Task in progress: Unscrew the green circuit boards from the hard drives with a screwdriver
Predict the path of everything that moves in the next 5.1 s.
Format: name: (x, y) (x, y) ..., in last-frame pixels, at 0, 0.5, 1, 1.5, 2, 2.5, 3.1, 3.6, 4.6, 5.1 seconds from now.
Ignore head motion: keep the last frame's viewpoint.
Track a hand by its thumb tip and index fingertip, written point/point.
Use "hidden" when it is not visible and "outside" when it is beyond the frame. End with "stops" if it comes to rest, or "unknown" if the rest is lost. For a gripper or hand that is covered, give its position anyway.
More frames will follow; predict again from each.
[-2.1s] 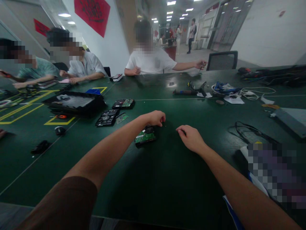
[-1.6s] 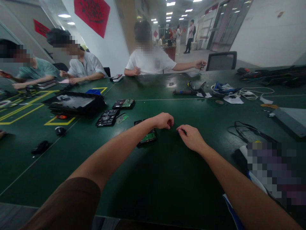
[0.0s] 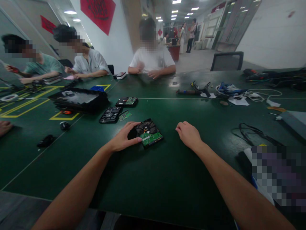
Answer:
black hard drive with green circuit board: (149, 132) (154, 134) (160, 134) (163, 135) (161, 133) (162, 133) (162, 133) (164, 133) (168, 139) (171, 141)
left hand: (141, 139)/(141, 123) (149, 151)/(147, 123) (161, 147)/(152, 124) (170, 151)/(166, 132) (175, 146)/(173, 135) (175, 148)/(175, 137) (176, 148)/(178, 138) (169, 145)/(172, 141) (173, 153)/(177, 138) (180, 157)/(183, 141)
right hand: (177, 128)/(177, 130) (192, 126)/(190, 126) (187, 128)/(187, 129) (189, 129)/(190, 130) (191, 129)/(191, 130) (192, 126)/(193, 128) (196, 126)/(196, 126) (195, 127)/(195, 128) (194, 125)/(193, 125) (184, 130)/(184, 130)

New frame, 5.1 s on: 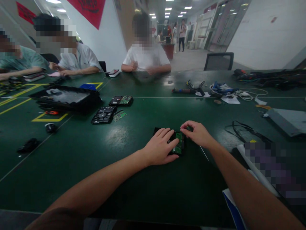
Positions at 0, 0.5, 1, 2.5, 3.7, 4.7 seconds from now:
black hard drive with green circuit board: (169, 141) (167, 140) (167, 141) (167, 141) (167, 141) (167, 134)
yellow and black screwdriver: (201, 148) (201, 148) (201, 148) (194, 139) (189, 121) (188, 119)
left hand: (178, 157)/(180, 141) (181, 158)/(180, 151) (180, 156)/(180, 151) (179, 157)/(181, 151) (179, 156)/(179, 147) (175, 148)/(178, 142)
right hand: (181, 129)/(181, 129) (181, 133)/(180, 133) (181, 134)/(179, 134) (190, 125)/(187, 119) (187, 122)/(197, 105) (186, 121)/(196, 105)

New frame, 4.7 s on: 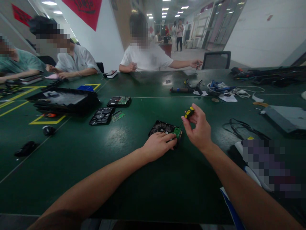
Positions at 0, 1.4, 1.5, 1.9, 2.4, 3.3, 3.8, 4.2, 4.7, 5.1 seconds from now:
right hand: (184, 120)/(193, 103) (189, 118)/(195, 104) (189, 118)/(194, 104) (188, 117)/(195, 102) (189, 117)/(197, 103) (186, 119)/(194, 105) stops

